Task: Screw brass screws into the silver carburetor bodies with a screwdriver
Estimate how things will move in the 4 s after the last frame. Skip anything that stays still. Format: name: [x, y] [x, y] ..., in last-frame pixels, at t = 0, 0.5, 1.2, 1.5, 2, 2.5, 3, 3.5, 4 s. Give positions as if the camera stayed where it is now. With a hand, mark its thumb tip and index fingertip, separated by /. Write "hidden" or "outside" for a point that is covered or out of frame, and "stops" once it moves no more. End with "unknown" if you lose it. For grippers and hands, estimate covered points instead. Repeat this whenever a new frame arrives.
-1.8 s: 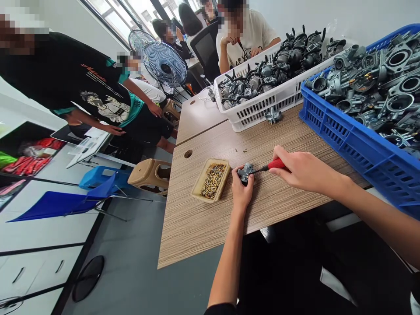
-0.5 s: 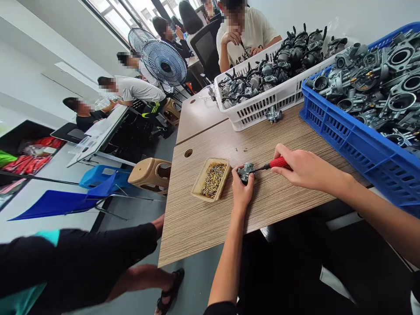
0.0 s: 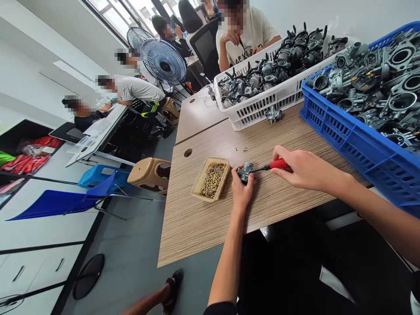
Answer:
red-handled screwdriver: [271, 165] [272, 166] [269, 167] [268, 166] [269, 166] [268, 167] [268, 168] [275, 156] [274, 149]
right hand: [274, 169]/[277, 165] [274, 170]/[277, 164] [273, 171]/[273, 166] [271, 170]/[276, 166] [272, 168]/[275, 163] [272, 170]/[274, 163] [272, 170]/[273, 165] [277, 153]/[284, 153] [278, 152]/[276, 151]

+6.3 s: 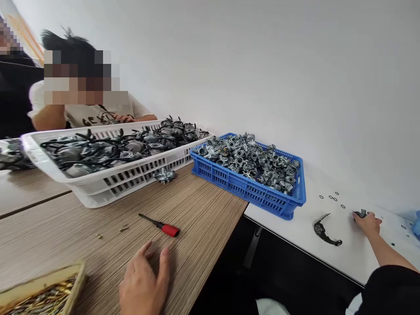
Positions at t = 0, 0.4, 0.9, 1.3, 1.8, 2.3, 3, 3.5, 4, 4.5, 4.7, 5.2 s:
silver carburetor body: hidden hidden hidden hidden hidden [232, 141] [216, 138] [150, 239] [153, 244] [139, 267] [141, 259] [146, 260]
left hand: [166, 248]/[153, 242] [167, 248]/[153, 242] [163, 250]/[155, 242] [163, 250]/[158, 241] [162, 250]/[157, 241] [164, 249]/[157, 240] [165, 248]/[157, 239] [173, 245]/[132, 242] [173, 245]/[138, 241] [158, 251]/[132, 251] [150, 255]/[132, 252] [127, 267]/[130, 253]

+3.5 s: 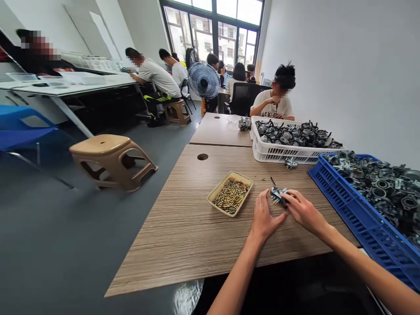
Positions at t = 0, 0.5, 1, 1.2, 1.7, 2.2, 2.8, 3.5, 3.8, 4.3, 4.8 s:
silver carburetor body: [278, 196] [274, 200] [267, 205] [268, 202] [267, 205] [274, 208] stops
left hand: [284, 211]/[270, 190] [283, 211]/[270, 192] [275, 206]/[266, 194] [272, 204]/[266, 195] [263, 200]/[263, 194] [262, 192]/[259, 189] [232, 195]/[233, 194] [232, 190]/[231, 191] [239, 193]/[240, 195] [236, 189]/[236, 190] [236, 189]/[236, 190]
right hand: [290, 204]/[277, 192] [288, 202]/[275, 204] [281, 201]/[263, 198] [293, 193]/[282, 184] [294, 203]/[289, 195] stops

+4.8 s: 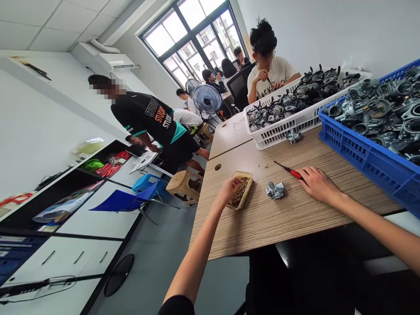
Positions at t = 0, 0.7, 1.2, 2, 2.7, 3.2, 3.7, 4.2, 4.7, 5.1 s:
red-handled screwdriver: [290, 171] [290, 171] [290, 171] [290, 171] [290, 171] [290, 171] [290, 171] [290, 170] [298, 164] [297, 167]
small brass screw: hidden hidden [243, 180] [243, 183] [270, 188] [273, 189] hidden hidden hidden hidden
left hand: [240, 183]/[241, 184] [243, 179]/[244, 180] [243, 180]/[244, 181] [242, 186]/[244, 187] [269, 190]/[271, 191] [274, 191]/[275, 192] [276, 192]/[275, 194] [276, 190]/[274, 188] [277, 186]/[276, 183] [275, 185]/[276, 183]
right hand: [300, 179]/[294, 172] [301, 179]/[294, 173] [300, 179]/[294, 173] [300, 180]/[295, 173] [300, 180]/[295, 173] [300, 180]/[294, 173] [300, 179]/[294, 172] [298, 180]/[296, 172] [303, 165]/[301, 165] [307, 168]/[297, 166]

